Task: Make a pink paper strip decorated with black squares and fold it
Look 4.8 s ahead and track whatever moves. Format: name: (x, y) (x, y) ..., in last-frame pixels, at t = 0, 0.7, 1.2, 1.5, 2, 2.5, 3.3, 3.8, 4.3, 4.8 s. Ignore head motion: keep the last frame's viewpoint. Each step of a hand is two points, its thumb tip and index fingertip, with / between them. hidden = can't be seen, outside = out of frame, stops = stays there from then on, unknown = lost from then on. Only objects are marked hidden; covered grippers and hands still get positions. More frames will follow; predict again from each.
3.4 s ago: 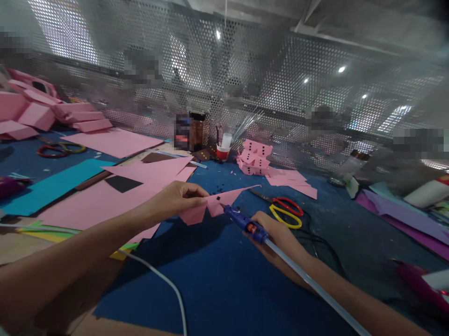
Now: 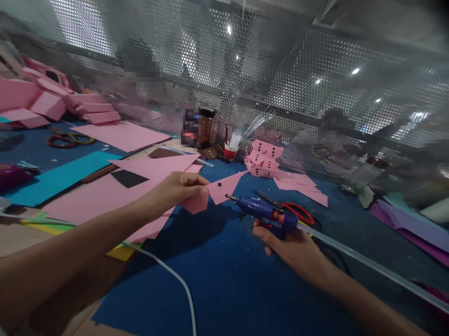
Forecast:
pink paper strip with black squares: (212, 191) (215, 200) stops
blue hot glue gun: (268, 215) (257, 227) stops
left hand: (212, 190)/(213, 190) (214, 196)/(215, 198) stops
right hand: (255, 228)/(255, 228) (262, 239)/(251, 226) (264, 235)/(253, 226) (265, 235)/(253, 227) (265, 234)/(254, 227) (264, 234)/(253, 225) (261, 233)/(256, 226) stops

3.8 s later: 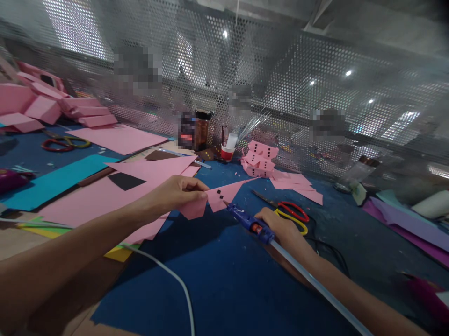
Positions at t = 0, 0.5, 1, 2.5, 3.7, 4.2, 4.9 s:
pink paper strip with black squares: (211, 198) (211, 198) (211, 198) (209, 196) (195, 168) (197, 171) (198, 176)
blue hot glue gun: (252, 224) (252, 224) (252, 224) (258, 217) (252, 212) (249, 212) (260, 207)
left hand: (211, 195)/(212, 197) (211, 195)/(211, 197) (210, 195)/(211, 196) (209, 193)/(210, 194) (191, 170)/(192, 173) unknown
right hand: (258, 232)/(254, 226) (258, 230)/(256, 227) (257, 229)/(257, 226) (252, 227)/(258, 231) (249, 225)/(255, 230) (248, 224)/(253, 229) (252, 220)/(255, 223)

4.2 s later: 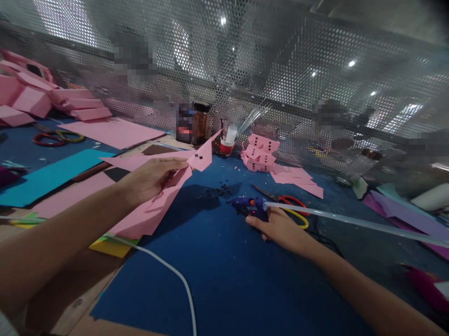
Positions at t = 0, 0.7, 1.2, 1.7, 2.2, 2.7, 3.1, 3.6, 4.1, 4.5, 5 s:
pink paper strip with black squares: (195, 165) (197, 171) (207, 187) (208, 190) stops
blue hot glue gun: (250, 206) (261, 201) (257, 213) (253, 219) stops
right hand: (249, 218)/(254, 223) (253, 214)/(255, 217) (256, 224)/(255, 218) (263, 228)/(251, 219) stops

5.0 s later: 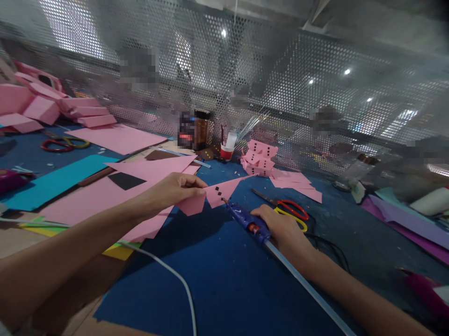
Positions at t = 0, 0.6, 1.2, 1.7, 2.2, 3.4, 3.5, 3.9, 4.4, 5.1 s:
pink paper strip with black squares: (210, 195) (209, 194) (210, 196) (209, 194) (210, 195) (214, 203) (214, 203) (214, 203) (212, 200) (209, 195)
left hand: (208, 192)/(210, 193) (208, 192)/(210, 192) (209, 193)/(211, 194) (208, 192)/(210, 192) (209, 192)/(210, 193) (214, 199)/(215, 201) (214, 199)/(215, 201) (214, 200)/(214, 202) (213, 196)/(211, 199) (210, 192)/(209, 193)

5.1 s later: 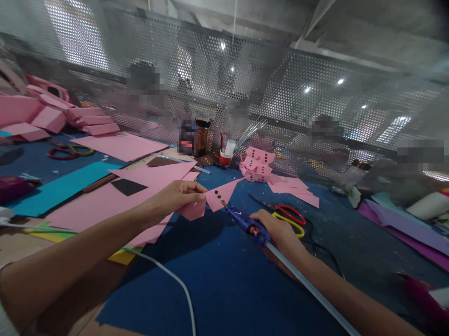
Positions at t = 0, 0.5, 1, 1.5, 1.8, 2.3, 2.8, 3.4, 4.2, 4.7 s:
pink paper strip with black squares: (209, 200) (209, 200) (209, 200) (211, 202) (211, 202) (210, 201) (209, 199) (209, 199) (208, 199) (226, 216)
blue hot glue gun: (249, 226) (248, 227) (248, 227) (248, 226) (248, 226) (249, 224) (249, 225) (248, 225) (249, 226) (281, 206)
left hand: (209, 197)/(209, 198) (209, 197)/(209, 199) (209, 197)/(209, 199) (212, 200)/(211, 200) (212, 200)/(211, 200) (210, 199)/(209, 200) (208, 197)/(208, 199) (209, 197)/(209, 198) (210, 196)/(208, 197) (227, 213)/(224, 213)
right hand: (257, 234)/(247, 225) (258, 235)/(247, 226) (258, 235)/(247, 226) (258, 234)/(246, 225) (258, 235)/(246, 225) (258, 233)/(247, 223) (258, 234)/(247, 223) (257, 235)/(247, 225) (257, 233)/(248, 225) (272, 214)/(270, 211)

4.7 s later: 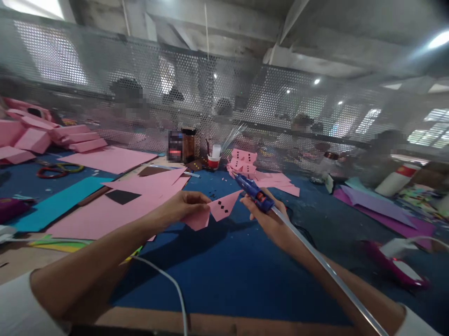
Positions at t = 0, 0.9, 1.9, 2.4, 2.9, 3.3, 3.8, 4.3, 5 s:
pink paper strip with black squares: (213, 209) (235, 216) (224, 203) (224, 198) (225, 203) stops
blue hot glue gun: (255, 194) (258, 198) (256, 208) (242, 222) (240, 228) stops
left hand: (213, 206)/(212, 208) (219, 211)/(218, 212) (205, 204)/(202, 210) (204, 203)/(202, 207) (205, 207)/(204, 212) stops
right hand: (248, 201)/(248, 200) (261, 207)/(259, 205) (246, 213)/(248, 212) (237, 228)/(244, 231) (241, 235)/(238, 230) stops

